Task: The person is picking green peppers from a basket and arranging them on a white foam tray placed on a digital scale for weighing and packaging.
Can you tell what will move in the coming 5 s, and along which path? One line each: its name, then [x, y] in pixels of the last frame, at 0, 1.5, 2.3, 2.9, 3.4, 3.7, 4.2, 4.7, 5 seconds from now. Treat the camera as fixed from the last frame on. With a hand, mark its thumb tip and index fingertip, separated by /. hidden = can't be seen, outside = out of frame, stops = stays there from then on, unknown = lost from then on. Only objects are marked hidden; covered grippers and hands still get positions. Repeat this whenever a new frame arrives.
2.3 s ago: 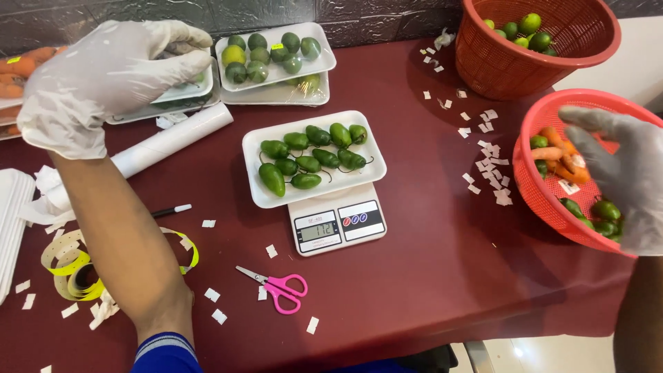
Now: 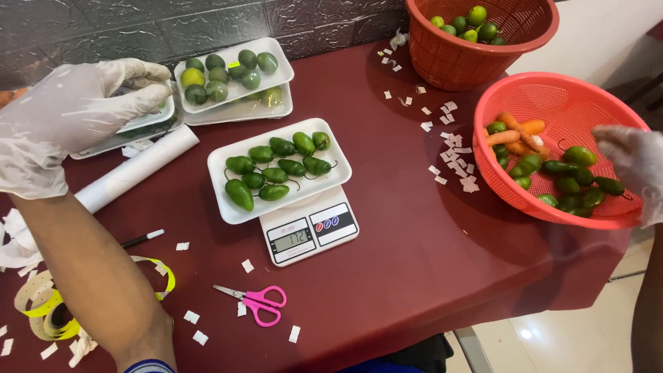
left hand: [159, 88]/[164, 83] [159, 89]/[169, 77] [149, 90]/[163, 77] [150, 90]/[161, 77] [152, 90]/[161, 78] [149, 92]/[158, 76] [145, 89]/[156, 75] [151, 88]/[160, 80] [157, 92]/[168, 86]
right hand: [599, 161]/[585, 140] [289, 187]/[284, 179] [318, 180]/[312, 172] [316, 176]/[308, 168] [340, 154]/[313, 156] [338, 153]/[312, 153] [409, 128]/[391, 108] [559, 143]/[552, 132] [546, 200]/[537, 175]

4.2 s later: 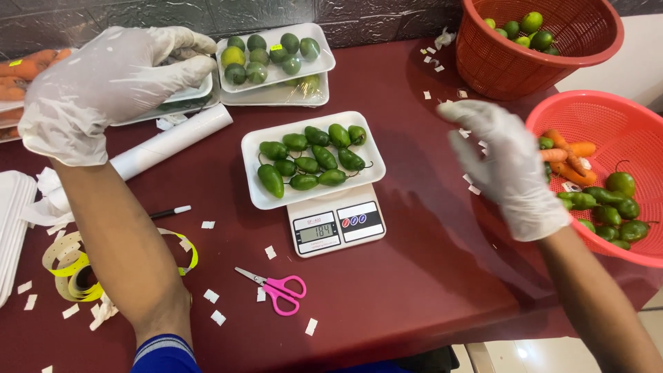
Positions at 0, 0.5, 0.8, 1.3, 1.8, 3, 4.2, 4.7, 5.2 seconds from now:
short green pepper: hidden hidden hidden hidden hidden [611, 131] [557, 114] [363, 93] [335, 118]
large green pepper: [633, 231] [633, 231] [635, 228] [638, 224] [640, 220] [621, 207] hidden [616, 224] [616, 224]
left hand: [205, 64]/[213, 51] [210, 63]/[215, 57] [215, 68]/[222, 64] [228, 75]/[228, 68] [225, 74]/[227, 72] [218, 69]/[226, 61] [226, 69]/[231, 62] [231, 72]/[238, 63] [227, 71]/[237, 63]
right hand: [460, 133]/[446, 110] [611, 165]/[605, 154] [585, 223]/[578, 196] [614, 223]/[625, 205] [616, 234]/[627, 208] [626, 128]/[611, 129] [550, 119]/[555, 103] [349, 104]/[348, 94] [336, 114]/[337, 110]

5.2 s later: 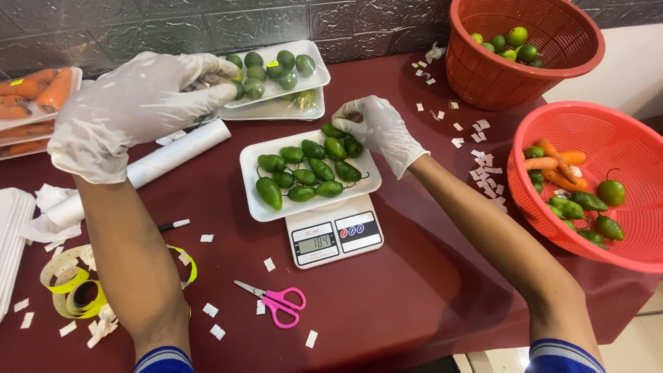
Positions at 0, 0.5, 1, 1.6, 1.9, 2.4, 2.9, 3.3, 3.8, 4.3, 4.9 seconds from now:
white foam tray of green peppers: [310, 174] [310, 174] [310, 174] [310, 174] [310, 174] [310, 174] [310, 174] [310, 174] [305, 174] [291, 175] [275, 176]
white digital scale: [331, 224] [331, 224] [331, 224] [331, 224] [331, 224] [331, 224] [331, 224] [331, 224] [331, 224] [327, 220] [344, 196]
short green pepper: [334, 131] [332, 134] [333, 137] [335, 142] stops
left hand: [230, 89]/[239, 80] [231, 90]/[239, 78] [231, 90]/[238, 81] [231, 90]/[241, 83] [227, 91]/[236, 78] [225, 84]/[234, 74] [255, 63]/[283, 34] [233, 118]/[232, 110] [239, 169]/[256, 174] [221, 177]/[242, 178] [203, 180]/[224, 183]
right hand: [334, 126]/[335, 122] [340, 132]/[329, 127] [340, 132]/[332, 130] [336, 132]/[341, 138] [340, 130]/[333, 120] [371, 124]/[367, 104] [394, 156]/[388, 133] [383, 178]/[377, 150] [372, 183]/[368, 157] [348, 222]/[347, 200] [365, 247]/[355, 218]

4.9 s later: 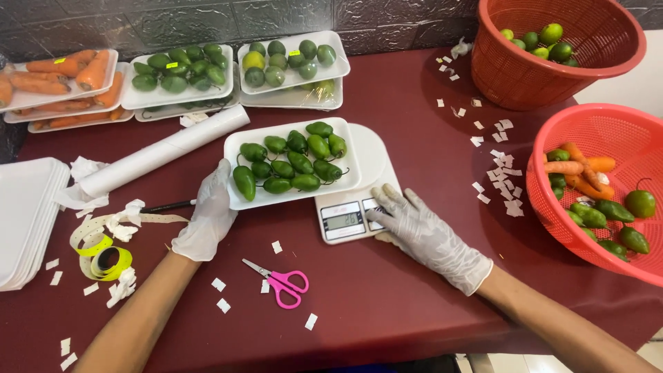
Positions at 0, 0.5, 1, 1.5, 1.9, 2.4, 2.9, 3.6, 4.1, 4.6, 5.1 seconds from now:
white foam tray of green peppers: [292, 163] [300, 170] [313, 176] [317, 184] [324, 192] [321, 197] stops
white digital scale: [357, 186] [417, 116] [421, 89] [421, 83] stops
left hand: [224, 161]/[243, 166] [232, 165]/[251, 169] [242, 172]/[262, 174] [250, 173]/[269, 176] [258, 178]/[272, 179] [275, 185]/[271, 179] [306, 216]/[292, 167] [305, 210]/[299, 169] stops
right hand: [375, 239]/[366, 209] [420, 162]/[421, 144] [431, 129]/[430, 115] [433, 127]/[432, 110] [433, 127]/[435, 105] [352, 236]/[343, 161] [343, 231]/[325, 187] [341, 229]/[322, 198] stops

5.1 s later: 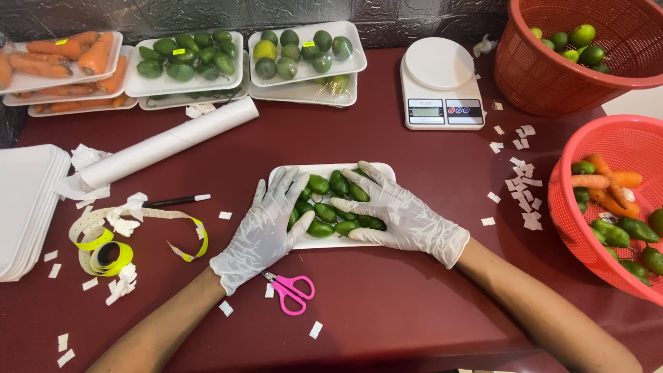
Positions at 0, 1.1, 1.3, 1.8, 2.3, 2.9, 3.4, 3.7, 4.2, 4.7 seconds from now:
white foam tray of green peppers: [333, 205] [333, 205] [333, 205] [333, 205] [333, 205] [333, 205] [334, 206] [334, 214] [354, 228] [415, 204]
left hand: [312, 214]/[308, 173] [312, 214]/[309, 173] [312, 215]/[309, 173] [312, 214]/[308, 173] [312, 214]/[308, 173] [304, 206]/[295, 161] [280, 188]/[282, 169] [277, 190]/[274, 182] [303, 230]/[301, 216] [369, 224]/[363, 200]
right hand: [350, 236]/[331, 202] [351, 235]/[332, 202] [351, 236]/[333, 202] [352, 237]/[333, 203] [350, 236]/[331, 202] [384, 196]/[372, 153] [391, 187]/[387, 153] [392, 177]/[393, 143] [381, 260]/[372, 237] [385, 287]/[380, 254]

